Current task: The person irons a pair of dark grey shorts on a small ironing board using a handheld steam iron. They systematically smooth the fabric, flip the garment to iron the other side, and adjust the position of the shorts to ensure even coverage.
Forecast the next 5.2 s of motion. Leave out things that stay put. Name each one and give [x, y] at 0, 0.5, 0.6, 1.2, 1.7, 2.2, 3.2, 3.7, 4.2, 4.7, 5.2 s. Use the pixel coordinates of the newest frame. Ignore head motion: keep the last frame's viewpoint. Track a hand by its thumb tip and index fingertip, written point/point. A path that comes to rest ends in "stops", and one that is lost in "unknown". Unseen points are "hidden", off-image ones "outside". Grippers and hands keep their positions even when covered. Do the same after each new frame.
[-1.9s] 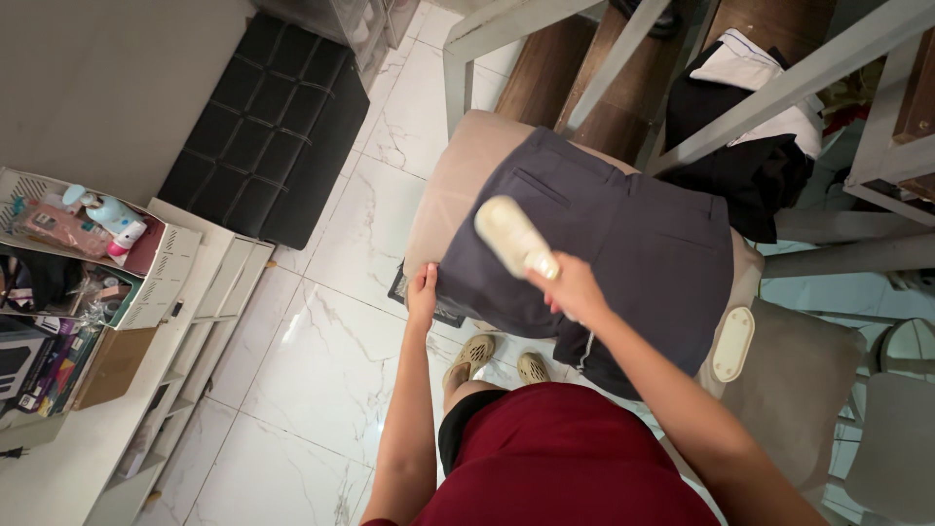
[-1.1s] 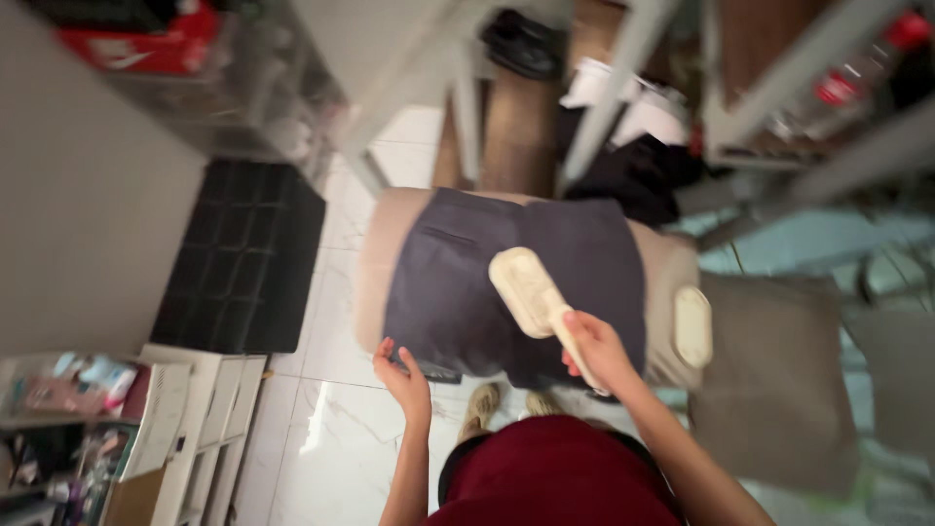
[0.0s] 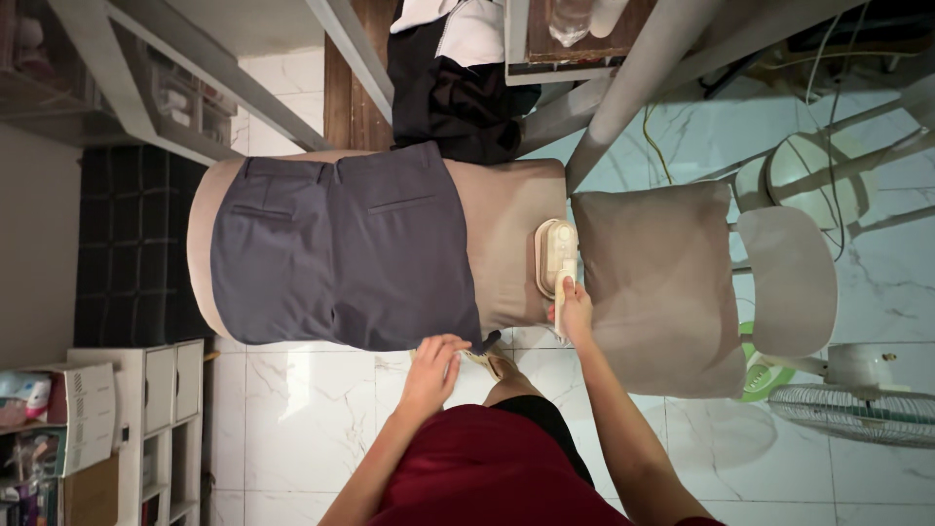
cream handheld steam iron: [561, 264] [556, 263] [554, 264] [483, 285] stops
dark grey shorts: [345, 251] [345, 251] [345, 251] [349, 263] [358, 255] [342, 256] [426, 286] [467, 363] [343, 254] [368, 248] [352, 237]
left hand: [458, 357]/[467, 345] [459, 349]/[468, 338] [449, 344]/[458, 333] [223, 245]/[184, 231] [245, 231]/[248, 226] [167, 229]/[141, 187] [270, 243]/[282, 224] [320, 247]/[320, 216] [158, 257]/[128, 243] [201, 270]/[207, 269] [141, 229]/[160, 217]
right hand: [569, 277]/[558, 288] [565, 277]/[566, 289] [568, 278]/[581, 290] [449, 197]/[472, 178] [443, 203]/[449, 195] [493, 266]/[491, 249] [522, 330]/[527, 318] [607, 346]/[618, 348] [334, 205]/[327, 175] [506, 289]/[485, 310] [538, 262]/[523, 256]

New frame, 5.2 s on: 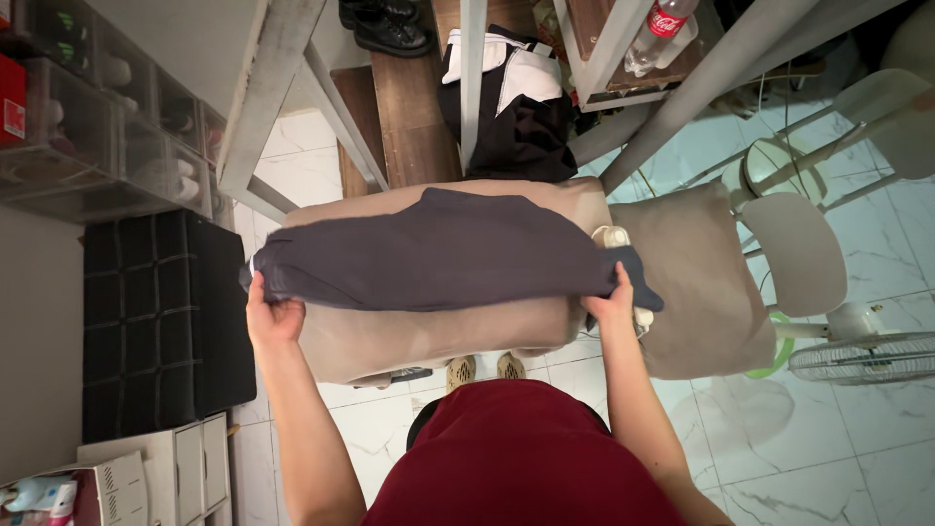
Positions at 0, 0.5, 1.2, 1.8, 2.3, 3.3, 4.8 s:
cream handheld steam iron: [619, 245] [619, 245] [619, 245] [619, 245] [619, 245] [619, 245] [819, 263]
dark grey shorts: [453, 256] [517, 188] [451, 240] [455, 253] [439, 243] [443, 264] [443, 264]
left hand: [256, 271]/[269, 258] [246, 248]/[274, 221] [307, 304]/[289, 306] [305, 330]/[292, 334] [290, 289]/[279, 281] [422, 316]/[403, 294] [623, 304]/[617, 297]
right hand: [617, 261]/[600, 258] [761, 157]/[752, 148] [597, 249]/[594, 256] [596, 273]/[585, 277] [607, 216]/[601, 223] [653, 316]/[660, 311] [759, 309]/[739, 332]

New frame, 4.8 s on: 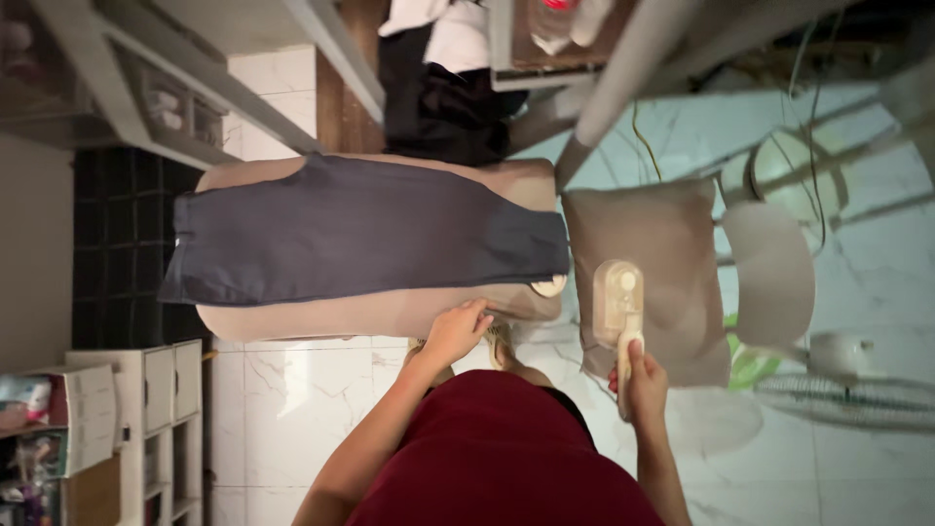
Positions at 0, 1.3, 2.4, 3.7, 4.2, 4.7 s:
cream handheld steam iron: [621, 314] [62, 285] [84, 265] [32, 284] [27, 316] [92, 301]
dark grey shorts: [365, 231] [365, 236] [390, 235] [407, 231] stops
left hand: [490, 317]/[490, 308] [169, 298]/[148, 301] [199, 284]/[189, 273] [193, 302]/[190, 299] [201, 302]/[201, 299] [197, 300]/[193, 299]
right hand: [636, 342]/[617, 361] [286, 283]/[310, 293] [250, 263]/[270, 273] [179, 282]/[205, 289] [198, 310]/[218, 314] [297, 308]/[316, 309]

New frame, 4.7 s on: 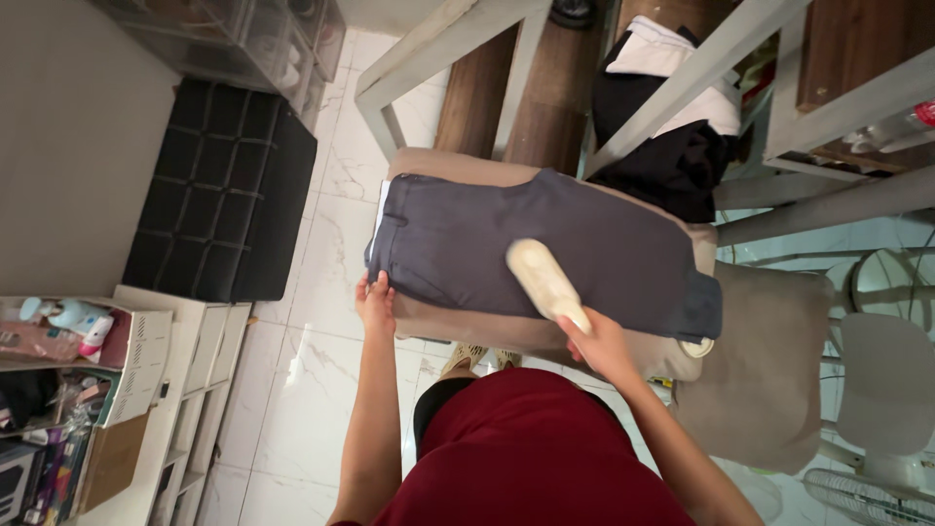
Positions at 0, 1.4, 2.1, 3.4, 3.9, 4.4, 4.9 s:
cream handheld steam iron: [548, 285] [515, 266] [464, 251] [547, 282] [519, 269] [617, 304] [480, 290]
left hand: [383, 270]/[368, 266] [372, 271]/[360, 276] [389, 268]/[394, 276] [390, 265]/[393, 265] [378, 271]/[382, 273] [386, 281]/[385, 285] [416, 296]/[422, 306]
right hand: [559, 315]/[559, 318] [532, 303]/[526, 296] [481, 284]/[479, 279] [555, 325]/[556, 320] [526, 310]/[529, 311] [610, 346]/[609, 348] [494, 330]/[499, 325]

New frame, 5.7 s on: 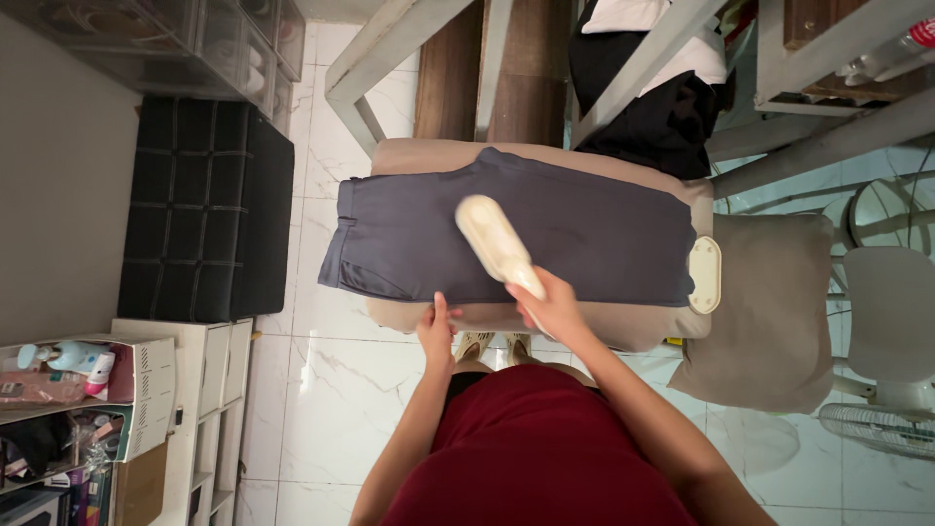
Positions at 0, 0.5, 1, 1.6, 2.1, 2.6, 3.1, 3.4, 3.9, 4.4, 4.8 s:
cream handheld steam iron: [498, 247] [602, 255] [508, 235] [486, 249] [482, 222] [514, 189] [680, 245] [584, 237] [606, 288] [507, 292] [537, 298]
dark grey shorts: [519, 231] [503, 236] [494, 237] [504, 235] [507, 238] [497, 237] [500, 234] [499, 235] [505, 238] stops
left hand: [436, 296]/[446, 308] [430, 287]/[436, 313] [449, 291]/[457, 313] [455, 294]/[454, 314] [451, 294]/[454, 314] [435, 291]/[455, 312] [441, 288]/[458, 309] [435, 289]/[452, 306] [453, 295]/[462, 312] [402, 311]/[424, 316] [407, 300]/[421, 313]
right hand: [511, 286]/[512, 284] [599, 287]/[599, 290] [519, 262]/[518, 261] [506, 276]/[503, 274] [494, 247]/[496, 255] [515, 207]/[515, 215] [674, 263]/[662, 272] [579, 284]/[587, 276] [602, 334]/[608, 334] [522, 341]/[527, 315] [544, 345]/[552, 333]

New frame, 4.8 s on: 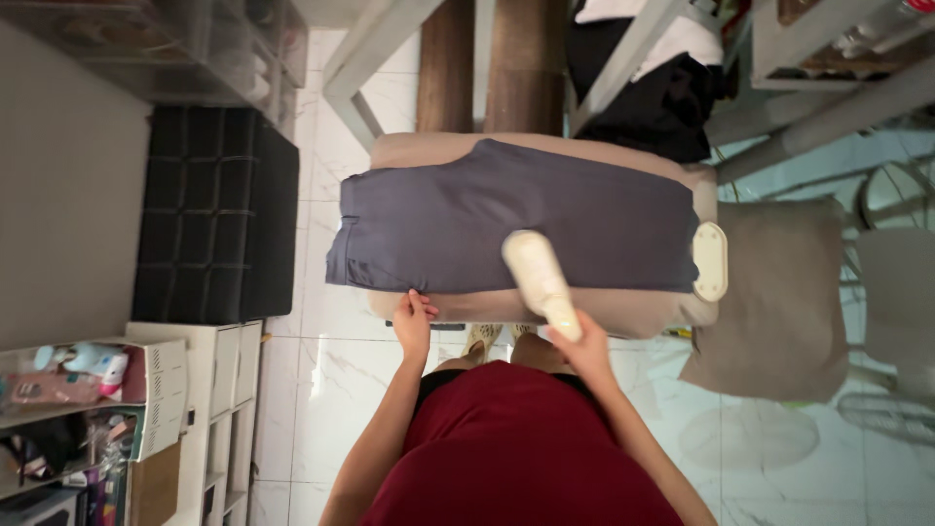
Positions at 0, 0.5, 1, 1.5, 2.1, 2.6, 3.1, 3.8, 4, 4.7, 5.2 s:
cream handheld steam iron: [541, 282] [559, 280] [592, 275] [528, 231] [566, 254] [623, 264] [657, 267] [651, 219] [697, 216] [595, 169] [600, 213]
dark grey shorts: [508, 222] [513, 229] [502, 228] [487, 211] [507, 227] [503, 232] [500, 239] [521, 217] [521, 217] [521, 217] [494, 222]
left hand: [413, 291]/[428, 303] [484, 293]/[500, 307] [437, 283]/[442, 290] [344, 257]/[350, 247] [470, 268]/[476, 279] [501, 283]/[504, 295] [497, 285]/[494, 293] [577, 269]/[575, 235] [577, 264]/[573, 229] [445, 285]/[439, 287] [438, 275]/[434, 278]
right hand: [549, 328]/[557, 316] [564, 331]/[573, 324] [592, 325]/[595, 317] [537, 274]/[540, 263] [567, 300]/[576, 292] [611, 308]/[619, 308] [646, 303]/[649, 307] [650, 256]/[650, 257] [696, 246]/[695, 251] [605, 197]/[604, 196] [626, 244]/[623, 239]

